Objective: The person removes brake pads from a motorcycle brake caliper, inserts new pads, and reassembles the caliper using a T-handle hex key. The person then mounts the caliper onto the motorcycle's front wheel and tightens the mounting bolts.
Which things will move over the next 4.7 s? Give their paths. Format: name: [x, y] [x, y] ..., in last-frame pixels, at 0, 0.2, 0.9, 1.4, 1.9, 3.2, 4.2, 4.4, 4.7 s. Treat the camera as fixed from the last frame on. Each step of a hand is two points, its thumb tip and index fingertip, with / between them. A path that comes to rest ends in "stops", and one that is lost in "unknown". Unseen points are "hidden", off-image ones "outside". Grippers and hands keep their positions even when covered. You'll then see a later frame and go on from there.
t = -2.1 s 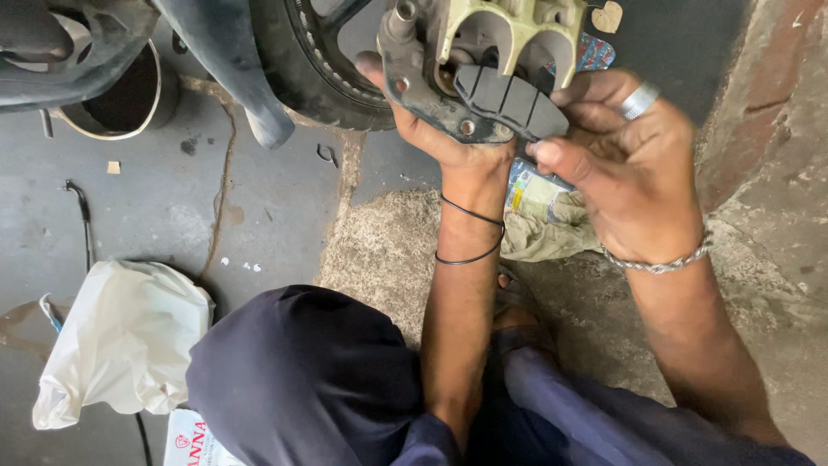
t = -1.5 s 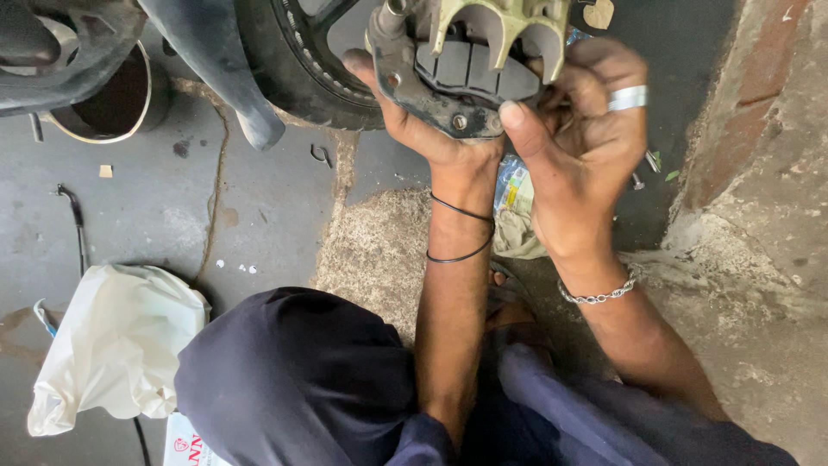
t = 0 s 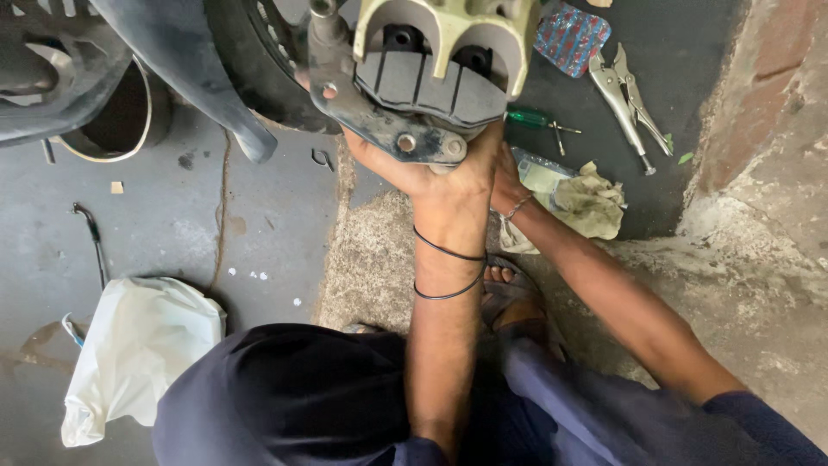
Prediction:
gold brake caliper with dark bracket: [424, 58] [438, 57] [457, 44] [462, 41] [465, 36] [424, 53] [431, 86] [440, 73] [433, 63]
brake pad with grooved gray lining: [430, 87] [446, 86] [463, 65] [480, 68] [494, 70] hidden hidden hidden hidden
brake pad with printed black backing: hidden hidden [469, 124] [447, 93] [445, 103] [433, 82] [439, 110] [448, 100] [442, 86]
metal brake pad retaining pin: [559, 138] [559, 138] [559, 138] [559, 138] [559, 138] [559, 138] [595, 143] [610, 124] outside
left hand: [339, 105]/[397, 43] [326, 88]/[375, 24] [338, 105]/[375, 36] [390, 92]/[358, 46] [362, 88]/[372, 43] [341, 94]/[389, 19] [319, 110]/[373, 33] [323, 100]/[381, 22] [329, 91]/[387, 1]
right hand: [444, 164]/[453, 129] [449, 157]/[455, 132] [517, 173]/[510, 96] [476, 142]/[502, 122] [457, 163]/[498, 147] [480, 158]/outside [579, 144]/[583, 140] [599, 137]/[603, 125] outside

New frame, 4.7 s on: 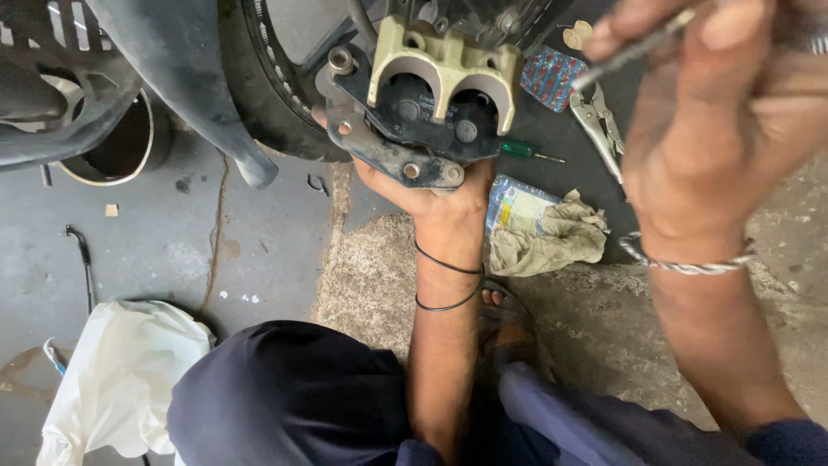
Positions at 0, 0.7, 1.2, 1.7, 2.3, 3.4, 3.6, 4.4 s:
gold brake caliper with dark bracket: [427, 101] [427, 108] [422, 123] [389, 139] [395, 150] [373, 148] [389, 124] [396, 64]
brake pad with printed black backing: [435, 122] [435, 133] [433, 148] [385, 178] [391, 192] [368, 194] [386, 161] [406, 63]
metal brake pad retaining pin: [637, 49] [527, 45] [508, 104] [615, 115] [505, 176] hidden hidden [502, 76]
left hand: [329, 124]/[385, 47] [321, 120]/[383, 51] [309, 120]/[391, 73] [297, 111]/[358, 88] [328, 110]/[371, 95] [288, 111]/[340, 79] [270, 110]/[343, 48] [290, 101]/[334, 39]
right hand: [677, 57]/[670, 29] [516, 65]/[520, 33] [526, 126]/[526, 82] [662, 88]/[623, 91] [452, 228]/[493, 144] [402, 226]/[450, 142] [406, 201]/[463, 73] [443, 128]/outside

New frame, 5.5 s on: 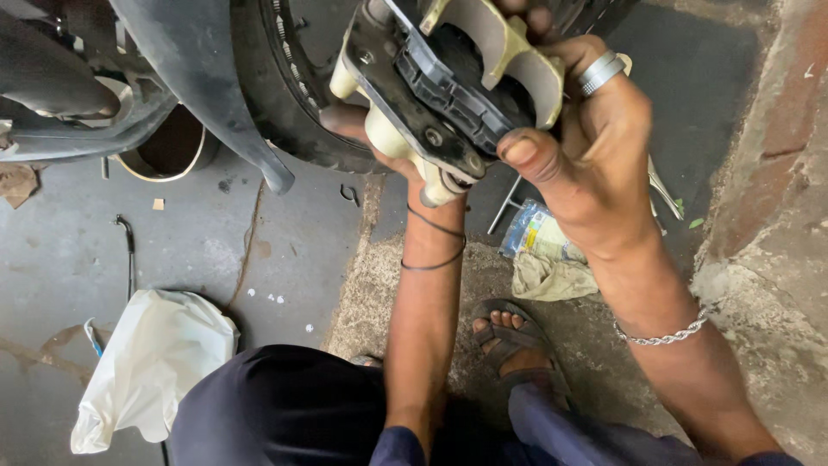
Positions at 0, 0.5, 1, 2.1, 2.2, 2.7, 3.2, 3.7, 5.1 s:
gold brake caliper with dark bracket: [446, 84] [450, 82] [434, 51] outside outside [517, 15] [520, 36] [518, 50] [513, 32]
brake pad with grooved gray lining: [440, 104] [477, 82] hidden hidden hidden hidden hidden hidden hidden
brake pad with printed black backing: [468, 80] [495, 59] [479, 12] hidden hidden hidden hidden hidden hidden
left hand: [321, 110]/outside [346, 110]/outside [347, 73]/outside [396, 81]/outside [400, 78]/outside [430, 19]/outside [433, 16]/outside [439, 17]/outside [428, 2]/outside
right hand: [516, 159]/[526, 67] [542, 138]/[615, 67] [531, 99]/[547, 70] [483, 104]/[578, 0] [489, 105]/[588, 9] [488, 117]/[568, 78] [498, 118]/[551, 92] [595, 124]/[580, 97] [496, 115]/[515, 94]

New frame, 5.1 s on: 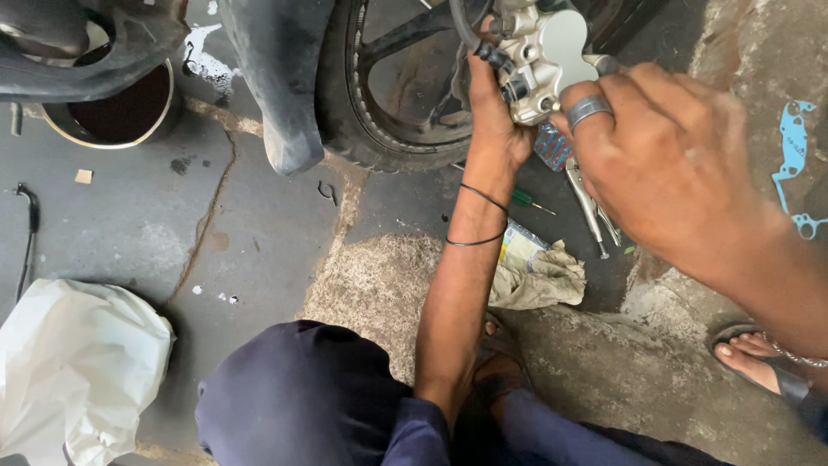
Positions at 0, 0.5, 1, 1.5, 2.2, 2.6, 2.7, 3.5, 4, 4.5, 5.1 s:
gold brake caliper with dark bracket: [546, 58] [541, 58] [543, 58] [533, 67] [536, 65] [538, 56] [536, 57] [562, 74] [553, 64] [518, 65] [640, 35]
brake pad with printed black backing: hidden hidden hidden hidden hidden hidden hidden hidden hidden [562, 62] [579, 65]
left hand: [478, 15]/outside [477, 11]/outside [475, 21]/[510, 2] [469, 25]/[507, 13] [469, 30]/[511, 18] [473, 42]/[526, 50] [467, 43]/[531, 49] [561, 62]/[602, 65] [597, 98]/[623, 80] [544, 76]/[550, 61] [725, 68]/outside
right hand: [568, 119]/[592, 103] [564, 89]/[597, 87] [558, 111]/[569, 108] [536, 117]/[559, 109] [564, 142]/[557, 109] [542, 135]/[561, 120] [534, 137]/[554, 125] [655, 127]/[603, 122] [623, 141]/[599, 120] [607, 138]/[624, 106] [617, 105]/[627, 86]

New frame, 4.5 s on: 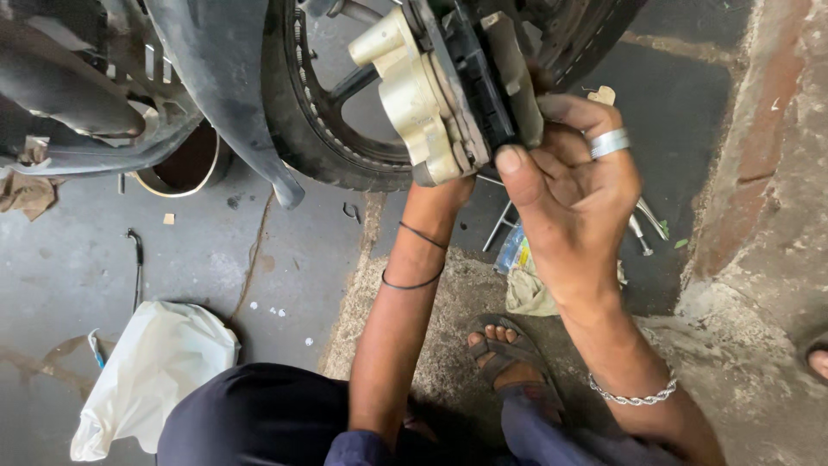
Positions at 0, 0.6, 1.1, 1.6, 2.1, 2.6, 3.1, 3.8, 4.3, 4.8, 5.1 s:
gold brake caliper with dark bracket: [446, 91] [490, 66] [484, 74] [407, 39] [379, 24] outside outside outside outside outside outside
brake pad with printed black backing: [489, 80] [483, 88] [475, 98] [373, 66] [354, 63] hidden hidden hidden hidden hidden hidden
metal brake pad retaining pin: hidden hidden hidden hidden hidden hidden [463, 16] [445, 19] [456, 5] [446, 9] [445, 27]
left hand: [490, 91]/[503, 72] [507, 105]/[449, 42] [455, 164]/outside [426, 124]/outside [385, 145]/outside [380, 42]/outside [350, 25]/outside outside outside outside outside
right hand: [510, 156]/[542, 117] [521, 122]/[540, 98] [494, 143]/[576, 34] [449, 144]/[502, 19] [422, 126]/[472, 3] [431, 62]/outside [468, 29]/[483, 13] [451, 30]/[469, 8] [461, 19]/[477, 2] [454, 23]/[472, 4] [455, 37]/[461, 20]

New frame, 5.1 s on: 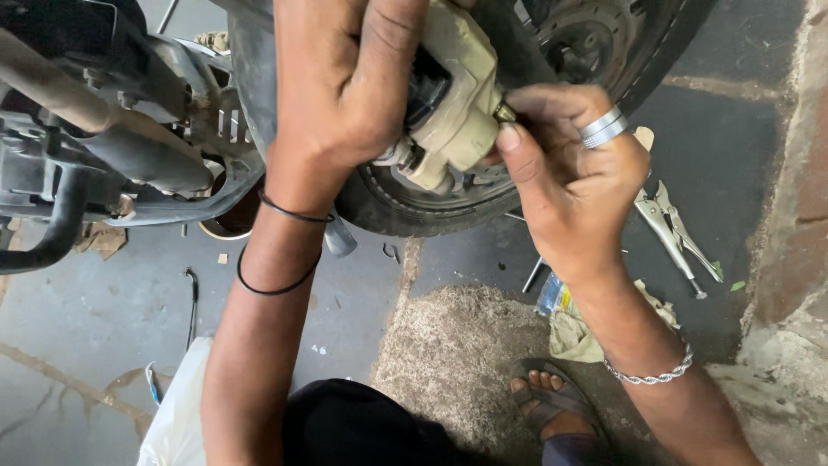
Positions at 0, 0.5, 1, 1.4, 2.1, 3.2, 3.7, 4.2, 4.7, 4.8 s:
gold brake caliper with dark bracket: [450, 93] [460, 88] [449, 85] [435, 83] [461, 76] [422, 69] [415, 87] [401, 88] [426, 102] [429, 102]
metal brake pad retaining pin: [503, 114] [515, 102] [505, 100] [494, 96] hidden hidden hidden hidden [498, 89] [499, 90]
left hand: outside/[423, 5] outside/[402, 29] outside/[378, 41] outside/[363, 38] [390, 1]/[423, 7] [408, 134]/[382, 6] [395, 153]/[355, 13] [245, 34]/[369, 18] [313, 21]/[375, 38] [307, 24]/[373, 54]
right hand: [514, 124]/[517, 106] [523, 110]/[509, 122] [515, 109]/[514, 132] [506, 105]/[501, 110] [432, 108]/[497, 22] [394, 105]/[452, 13] [383, 125]/[449, 21] [387, 130]/[439, 21] [485, 124]/[487, 18] [489, 139]/[494, 21]

